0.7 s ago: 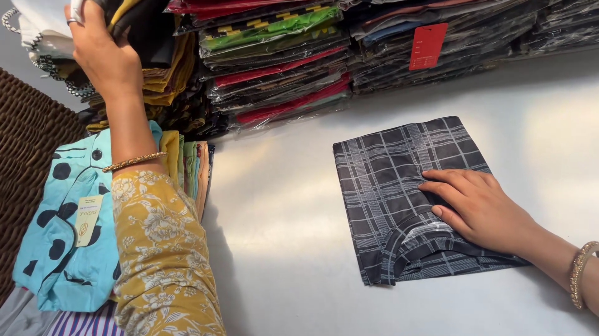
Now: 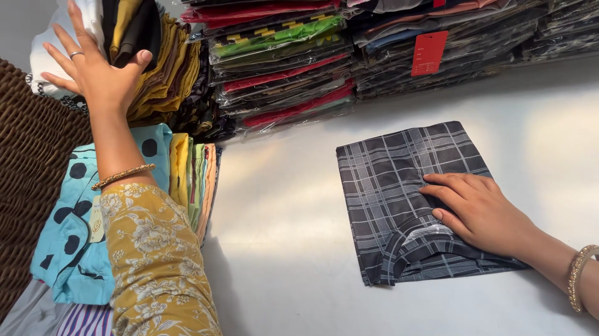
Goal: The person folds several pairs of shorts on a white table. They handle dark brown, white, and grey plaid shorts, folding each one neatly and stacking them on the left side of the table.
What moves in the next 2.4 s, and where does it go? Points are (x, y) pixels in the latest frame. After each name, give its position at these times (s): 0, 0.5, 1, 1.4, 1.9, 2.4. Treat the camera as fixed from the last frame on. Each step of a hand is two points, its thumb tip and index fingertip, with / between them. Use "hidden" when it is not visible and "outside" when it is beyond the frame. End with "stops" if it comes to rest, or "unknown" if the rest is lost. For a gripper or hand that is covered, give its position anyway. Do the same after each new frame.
folded white shorts with black-and-white trim: (56, 49) (60, 39) (77, 49) (70, 38) (73, 38) (51, 45)
left hand: (144, 64)/(77, 8) (152, 80)/(82, 16) (33, 98)/(27, 110) (84, 70)/(54, 80) (97, 79)/(50, 69) (126, 7)/outside

